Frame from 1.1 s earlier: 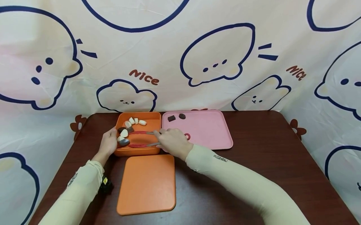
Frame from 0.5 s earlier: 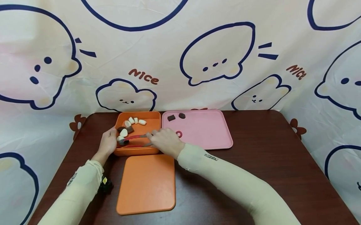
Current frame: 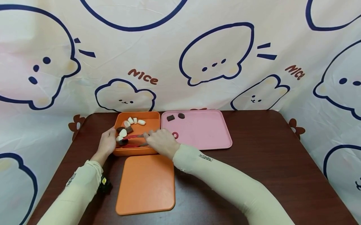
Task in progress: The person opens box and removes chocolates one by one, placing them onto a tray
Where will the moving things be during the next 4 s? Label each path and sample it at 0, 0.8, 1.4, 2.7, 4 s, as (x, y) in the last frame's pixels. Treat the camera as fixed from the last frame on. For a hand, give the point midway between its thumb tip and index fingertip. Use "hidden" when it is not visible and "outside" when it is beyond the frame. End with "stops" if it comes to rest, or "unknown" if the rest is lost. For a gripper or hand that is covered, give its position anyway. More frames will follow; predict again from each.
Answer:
red-tipped metal tongs: (144, 139) (151, 139) (158, 136) (186, 129) (208, 125)
oval dark chocolate: (123, 142) (125, 139) (129, 130) (158, 116) (188, 117)
right hand: (145, 138) (149, 142) (155, 138) (183, 132) (207, 130)

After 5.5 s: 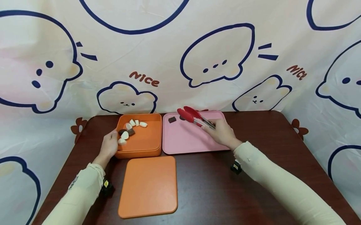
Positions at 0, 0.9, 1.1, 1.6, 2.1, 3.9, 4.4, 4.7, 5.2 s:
red-tipped metal tongs: (201, 121) (181, 128) (176, 128) (170, 132) (162, 135) (153, 132) (154, 133) (150, 133) (156, 133)
right hand: (199, 127) (179, 128) (174, 128) (166, 133) (158, 136) (152, 135) (153, 133) (150, 132) (155, 135)

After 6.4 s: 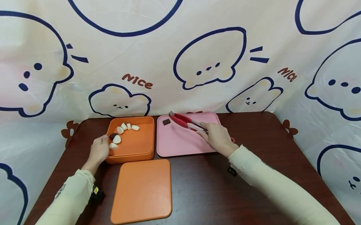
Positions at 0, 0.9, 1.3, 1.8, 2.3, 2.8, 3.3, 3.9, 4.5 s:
red-tipped metal tongs: (196, 127) (214, 129) (214, 129) (218, 124) (200, 126) (172, 131) (154, 135) (143, 142) (141, 139)
square brown chocolate: (171, 114) (194, 118) stops
left hand: (104, 140) (102, 140) (104, 140) (102, 140) (104, 140) (104, 134) stops
right hand: (193, 129) (212, 133) (212, 134) (215, 130) (196, 127) (168, 131) (153, 137) (143, 145) (139, 141)

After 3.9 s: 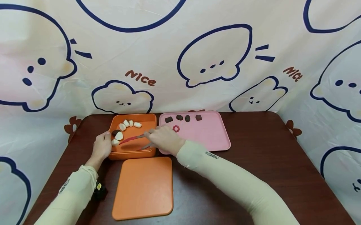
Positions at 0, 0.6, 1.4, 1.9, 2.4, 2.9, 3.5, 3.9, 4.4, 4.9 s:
red-tipped metal tongs: (146, 140) (143, 137) (142, 139) (145, 139) (140, 143) (146, 140) (154, 134) (168, 131) (186, 133) (204, 132)
rounded glossy dark chocolate: hidden hidden (114, 149) (114, 149) (114, 149) (120, 142) (125, 132) (139, 125) (155, 123) (175, 120)
right hand: (145, 142) (142, 139) (140, 140) (142, 141) (139, 146) (144, 142) (154, 137) (167, 134) (183, 133) (202, 134)

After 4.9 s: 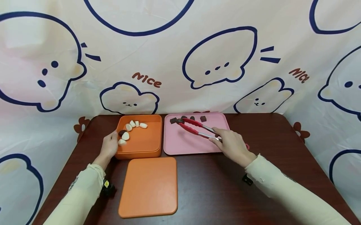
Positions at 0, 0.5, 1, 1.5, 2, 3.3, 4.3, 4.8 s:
red-tipped metal tongs: (209, 133) (226, 130) (233, 128) (234, 129) (235, 128) (205, 128) (159, 129) (141, 130)
rounded glossy dark chocolate: (180, 121) (199, 117) (209, 115) (212, 118) stops
right hand: (206, 135) (223, 131) (230, 130) (231, 131) (232, 132) (201, 130) (157, 132) (141, 131)

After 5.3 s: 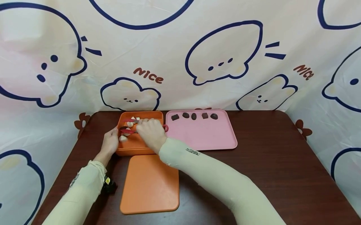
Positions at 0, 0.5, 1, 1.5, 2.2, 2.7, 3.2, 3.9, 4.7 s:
red-tipped metal tongs: (137, 127) (138, 127) (136, 130) (138, 128) (140, 131) (142, 132) (153, 129) (168, 130) (192, 133)
round dark brown chocolate: (123, 129) (123, 129) (123, 129) (125, 128) (125, 130) (124, 130) (130, 126) (140, 124) (163, 125)
right hand: (140, 124) (141, 126) (139, 130) (138, 133) (140, 135) (142, 136) (152, 133) (166, 134) (189, 135)

